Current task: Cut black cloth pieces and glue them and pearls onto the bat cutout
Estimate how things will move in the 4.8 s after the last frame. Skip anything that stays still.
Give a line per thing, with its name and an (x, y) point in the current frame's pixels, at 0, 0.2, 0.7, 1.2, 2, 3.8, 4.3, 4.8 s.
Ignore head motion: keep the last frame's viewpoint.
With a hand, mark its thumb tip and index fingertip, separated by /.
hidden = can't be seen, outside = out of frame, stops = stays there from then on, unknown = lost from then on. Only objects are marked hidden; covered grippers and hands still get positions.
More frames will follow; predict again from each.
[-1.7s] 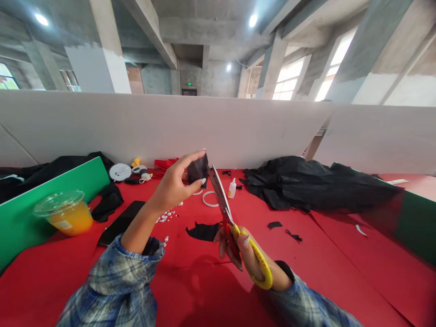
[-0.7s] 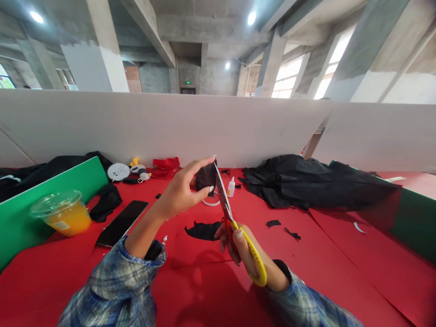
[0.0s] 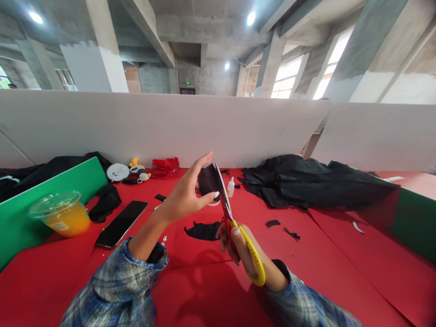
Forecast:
scissors with yellow and red handles: (230, 221) (231, 221) (229, 222) (227, 222) (228, 223) (231, 219) (259, 202) (253, 201)
small black cloth piece: (208, 180) (210, 179) (208, 185) (203, 184) (203, 185) (203, 188) (202, 195) (202, 195)
left hand: (216, 192)/(212, 154) (215, 187)/(206, 155) (210, 178)/(205, 169) (204, 181)/(204, 168) (203, 182)/(205, 168) (204, 187)/(202, 177) (210, 194)/(212, 191) (206, 195)/(205, 185)
right hand: (234, 224)/(220, 241) (234, 224)/(221, 241) (233, 225)/(225, 246) (227, 227)/(223, 247) (225, 225)/(229, 249) (219, 215)/(232, 241) (268, 188)/(251, 208) (235, 207)/(250, 209)

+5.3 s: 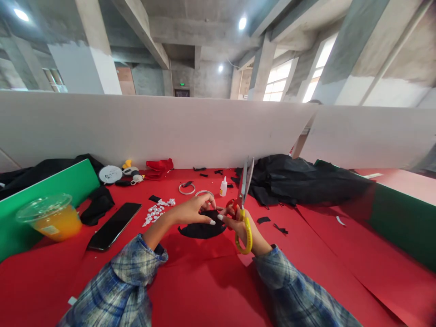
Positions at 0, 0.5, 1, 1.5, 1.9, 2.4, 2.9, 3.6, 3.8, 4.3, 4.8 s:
scissors with yellow and red handles: (243, 207) (245, 206) (244, 207) (249, 205) (224, 218) (229, 214) (215, 226) (220, 223) stops
small black cloth piece: (211, 215) (214, 210) (215, 215) (215, 194) (195, 176) (187, 171) (191, 171) (201, 183) (200, 183) (200, 183) (203, 186)
left hand: (214, 222)/(215, 210) (209, 205)/(208, 196) (218, 209)/(216, 199) (214, 189)/(202, 183) (193, 171)/(180, 165) (187, 166)/(170, 157) (190, 168)/(173, 158) (200, 180)/(189, 167) (198, 180)/(188, 167) (199, 182)/(190, 169) (201, 185)/(193, 171)
right hand: (216, 214)/(232, 216) (221, 209)/(234, 211) (220, 210)/(233, 212) (226, 203)/(230, 211) (208, 239)/(213, 225) (205, 242)/(212, 208) (214, 253)/(204, 217) (221, 232)/(208, 228) (221, 231)/(208, 228) (217, 226)/(210, 228) (217, 225)/(209, 228)

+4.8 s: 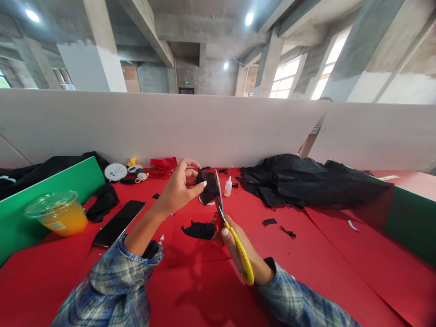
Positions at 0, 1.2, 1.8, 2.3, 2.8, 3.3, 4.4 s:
scissors with yellow and red handles: (225, 224) (226, 224) (226, 223) (226, 224) (225, 224) (224, 224) (232, 217)
right hand: (222, 227)/(214, 229) (220, 224)/(216, 231) (220, 222)/(218, 232) (219, 223)/(222, 237) (218, 225)/(222, 239) (217, 226)/(225, 239) (223, 212)/(226, 229)

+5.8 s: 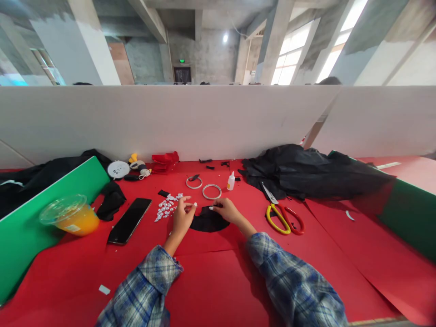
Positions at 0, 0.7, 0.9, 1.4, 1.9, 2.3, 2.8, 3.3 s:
small black cloth piece: (210, 213) (207, 216) (206, 218) (208, 216) (208, 216) (206, 199) (193, 167) (171, 154)
left hand: (196, 204)/(191, 199) (193, 207)/(191, 202) (192, 207)/(190, 202) (193, 208)/(195, 204) (199, 201)/(202, 194) (209, 194)/(211, 190) (187, 165)/(189, 161) (171, 158)/(166, 149)
right hand: (211, 208)/(214, 211) (207, 211)/(208, 211) (210, 206)/(210, 203) (217, 205)/(217, 205) (218, 209)/(217, 212) (238, 203)/(238, 197) (273, 210)/(277, 212) unknown

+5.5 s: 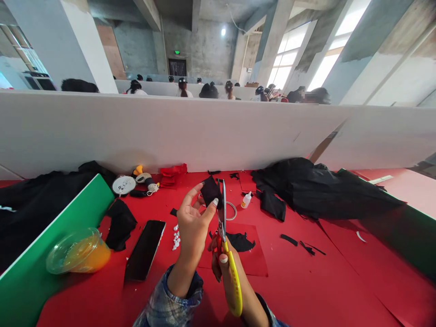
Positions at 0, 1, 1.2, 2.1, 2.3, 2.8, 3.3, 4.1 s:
scissors with yellow and red handles: (225, 245) (227, 246) (228, 246) (225, 247) (226, 247) (226, 247) (225, 248) (225, 255)
right hand: (223, 255)/(210, 251) (225, 255)/(216, 251) (226, 254)/(217, 254) (226, 245)/(220, 258) (226, 246)/(219, 258) (228, 241)/(219, 262) (226, 243)/(219, 264) (240, 283)/(208, 258)

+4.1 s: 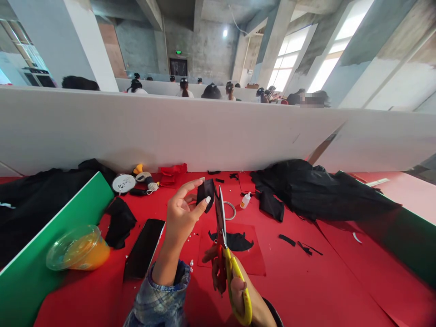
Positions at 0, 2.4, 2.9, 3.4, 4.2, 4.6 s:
small black cloth piece: (206, 194) (211, 199) (207, 196) (209, 198) (213, 199) (213, 199)
left hand: (210, 197)/(202, 182) (216, 202)/(210, 185) (209, 201)/(207, 183) (212, 204)/(211, 186) (214, 206)/(215, 188) (213, 207)/(214, 188)

